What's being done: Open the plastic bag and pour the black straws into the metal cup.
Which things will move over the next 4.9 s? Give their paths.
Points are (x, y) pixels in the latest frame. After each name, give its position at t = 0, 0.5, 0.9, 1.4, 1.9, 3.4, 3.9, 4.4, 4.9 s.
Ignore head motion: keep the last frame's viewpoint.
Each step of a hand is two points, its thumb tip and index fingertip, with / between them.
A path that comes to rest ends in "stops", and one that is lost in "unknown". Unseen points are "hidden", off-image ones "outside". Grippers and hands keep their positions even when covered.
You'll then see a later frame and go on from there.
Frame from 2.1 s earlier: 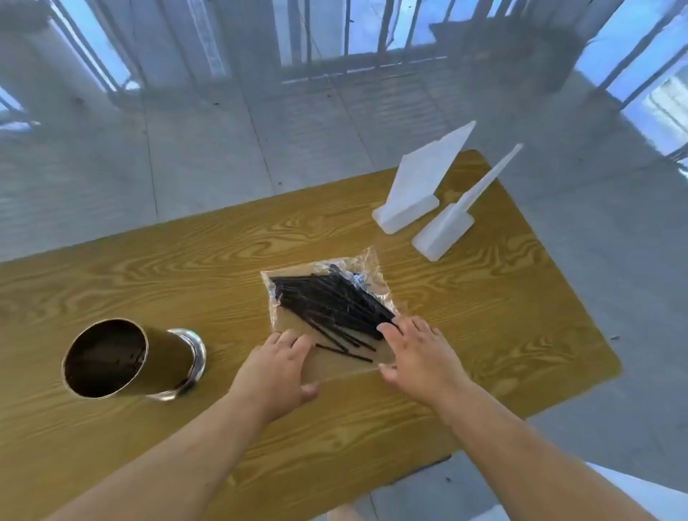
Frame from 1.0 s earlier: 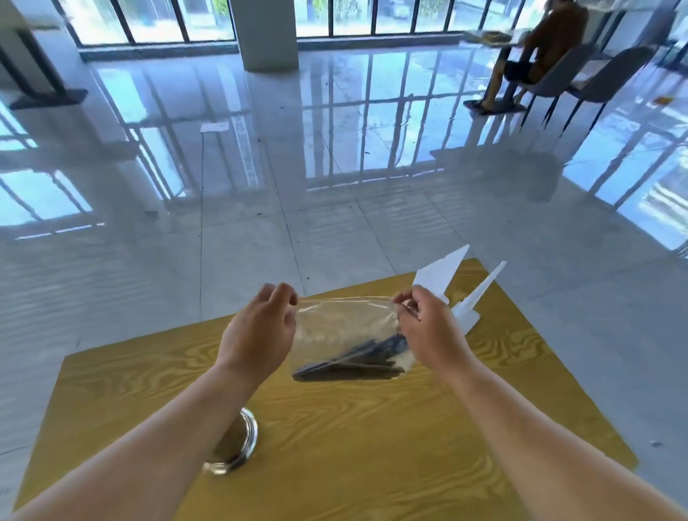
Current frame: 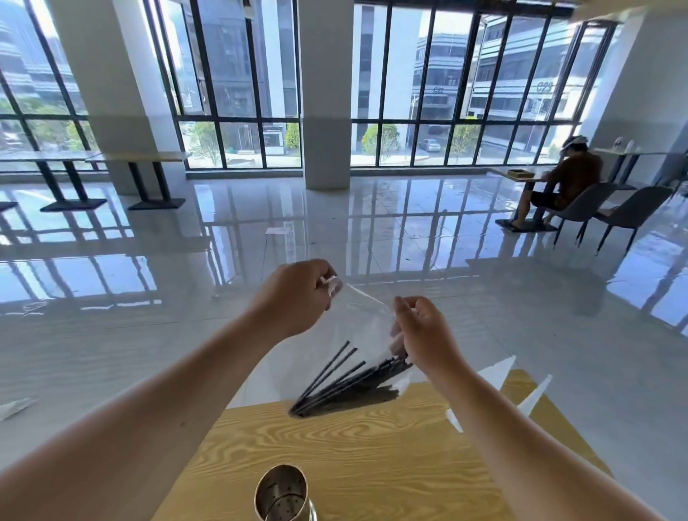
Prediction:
clear plastic bag: (349, 352) (289, 366) (325, 350) (327, 363) (316, 363) (311, 334) (333, 319) (339, 330) (331, 313)
large bunch of black straws: (349, 389) (294, 419) (346, 389) (357, 406) (354, 401) (373, 328) (366, 341) (364, 377) (343, 377)
left hand: (332, 279)/(332, 292) (297, 239)/(291, 267) (303, 309)/(276, 252) (316, 325)/(303, 331) (291, 293)/(290, 284) (215, 248)/(216, 253) (234, 272)/(232, 279) (243, 267)/(243, 274) (270, 218)/(270, 223)
right hand: (397, 298)/(394, 309) (355, 328)/(352, 333) (348, 317)/(345, 327) (353, 316)/(357, 326) (337, 317)/(339, 320) (400, 285)/(382, 290) (420, 273)/(408, 272) (446, 279)/(433, 283) (452, 297)/(442, 300)

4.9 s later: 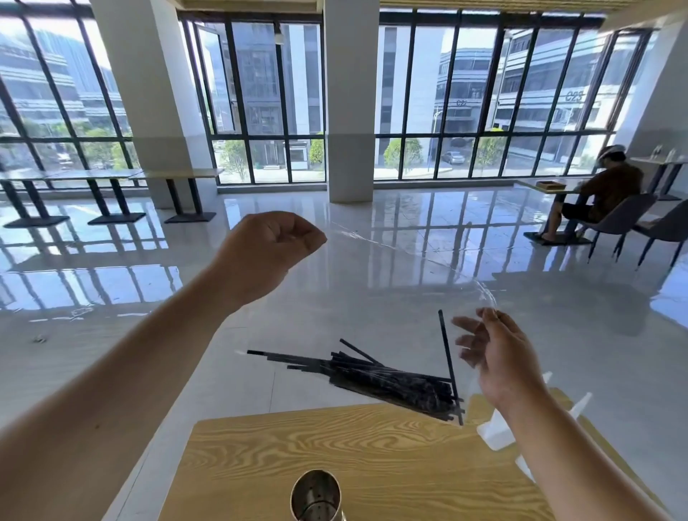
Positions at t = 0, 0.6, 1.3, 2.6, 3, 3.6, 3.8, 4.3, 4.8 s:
clear plastic bag: (371, 322) (389, 370) (393, 363) (382, 432) (346, 429) (334, 416) (336, 410) (350, 391) (376, 362)
large bunch of black straws: (382, 384) (411, 417) (407, 413) (423, 485) (383, 483) (327, 489) (322, 491) stops
left hand: (322, 234)/(322, 239) (308, 331)/(308, 329) (314, 299)/(320, 289) (307, 465)/(314, 468) (285, 489)/(291, 489) (280, 484)/(286, 483) (284, 473)/(288, 475) (288, 457)/(289, 464) (326, 429)/(294, 424)
right hand: (488, 310)/(478, 312) (485, 338)/(474, 341) (495, 339)/(483, 341) (453, 375)/(446, 384) (380, 359)/(377, 370) (351, 343)/(352, 352) (358, 336)/(358, 345) (371, 312)/(368, 323) (454, 294)/(445, 303)

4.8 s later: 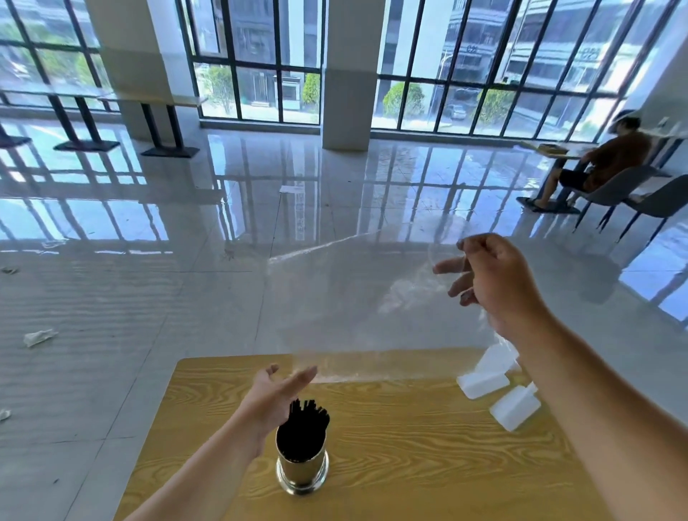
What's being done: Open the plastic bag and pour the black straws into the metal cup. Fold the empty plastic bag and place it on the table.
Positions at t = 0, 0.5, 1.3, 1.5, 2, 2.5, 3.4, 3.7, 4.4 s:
clear plastic bag: (376, 306) (359, 292) (357, 298) (361, 305) (370, 286) (402, 345) (445, 371) (442, 379) (408, 415)
left hand: (319, 369)/(283, 363) (291, 292)/(294, 285) (322, 247)/(327, 241) (304, 239)/(309, 234) (304, 272)/(322, 253) (338, 269)/(347, 296) (385, 354)/(390, 359) (380, 402)/(389, 399) (422, 429)/(404, 402)
right hand: (471, 239)/(460, 249) (445, 309)/(440, 310) (408, 304)/(408, 289) (413, 295)/(416, 291) (439, 292)/(427, 276) (455, 304)/(460, 306) (506, 391)/(504, 388) (507, 425)/(501, 417) (430, 422)/(427, 404)

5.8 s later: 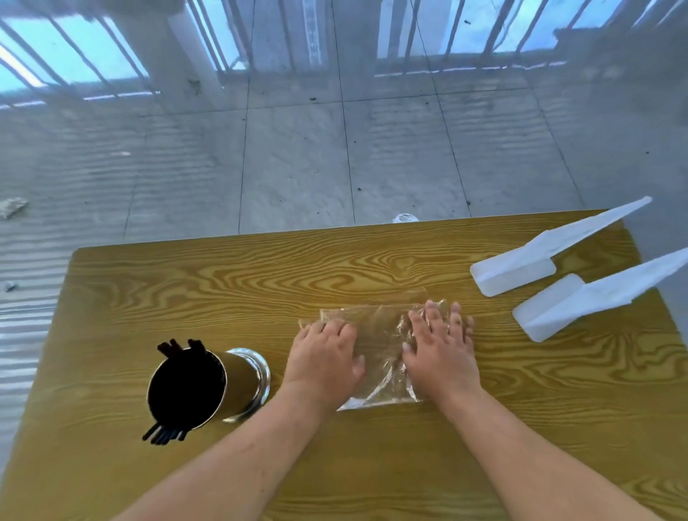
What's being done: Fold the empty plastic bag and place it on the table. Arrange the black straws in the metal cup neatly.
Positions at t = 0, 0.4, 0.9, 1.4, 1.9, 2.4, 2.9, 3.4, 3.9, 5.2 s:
clear plastic bag: (382, 357) (352, 398) stops
large bunch of black straws: (186, 390) (186, 390) (168, 393) (147, 409) (129, 423) (129, 423) (129, 423) (126, 422) (177, 402) (171, 395)
small bundle of black straws: hidden hidden hidden hidden (48, 398) outside (136, 341) hidden hidden hidden
left hand: (363, 351)/(350, 326) (211, 307)/(202, 292) (174, 384)/(185, 350) (141, 384)/(141, 382) (57, 361)/(47, 359) outside (68, 373)/(102, 357) (130, 497)/(137, 334) (171, 409)/(181, 365) (91, 388)/(94, 389)
right hand: (407, 340)/(414, 305) (278, 375)/(283, 353) (176, 381)/(176, 361) (178, 389)/(177, 384) (190, 380)/(180, 381) (197, 389)/(165, 397) (128, 307)/(111, 328) (97, 389)/(134, 362) (173, 401)/(177, 399) (178, 392)/(177, 403)

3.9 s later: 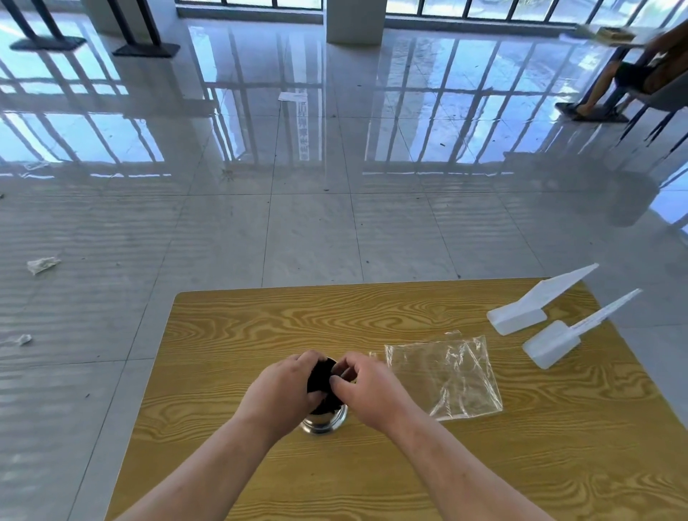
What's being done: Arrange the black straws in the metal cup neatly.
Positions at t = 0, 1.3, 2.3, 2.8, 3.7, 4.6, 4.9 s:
small bundle of black straws: hidden hidden (294, 331) (346, 313) hidden hidden hidden
single black straw: hidden hidden (335, 442) (351, 499) (351, 499) (426, 407) (449, 359)
left hand: (324, 388)/(328, 358) (305, 355)/(310, 355) (289, 320)/(291, 316) (297, 326)/(296, 317) (337, 469)/(323, 475) (404, 411)/(393, 411) (384, 336)/(372, 341)
right hand: (332, 378)/(332, 378) (340, 369)/(342, 375) (349, 360)/(349, 369) (386, 280)/(357, 296) (374, 376)/(377, 391) (409, 388)/(407, 402) (434, 310)/(425, 332)

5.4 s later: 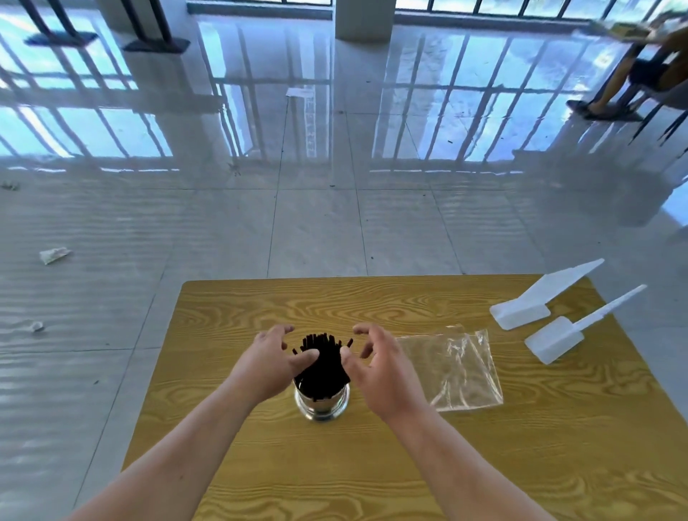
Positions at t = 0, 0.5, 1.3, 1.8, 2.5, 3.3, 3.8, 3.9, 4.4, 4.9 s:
small bundle of black straws: hidden hidden hidden hidden hidden (308, 337) (298, 294) (298, 284) (345, 291) (346, 317)
left hand: (317, 351)/(292, 324) (317, 359)/(315, 359) (314, 355)/(318, 354) (329, 363)/(313, 316) (321, 354)/(323, 351) (308, 317)/(309, 313) (285, 275)/(283, 269) (280, 266)/(278, 259) (296, 292)/(296, 285) (307, 341)/(308, 340)
right hand: (343, 348)/(352, 328) (332, 356)/(329, 355) (342, 361)/(338, 364) (339, 351)/(348, 331) (343, 358)/(338, 361) (350, 342)/(343, 347) (365, 336)/(357, 342) (365, 339)/(356, 345) (371, 265)/(339, 279) (349, 297)/(344, 307)

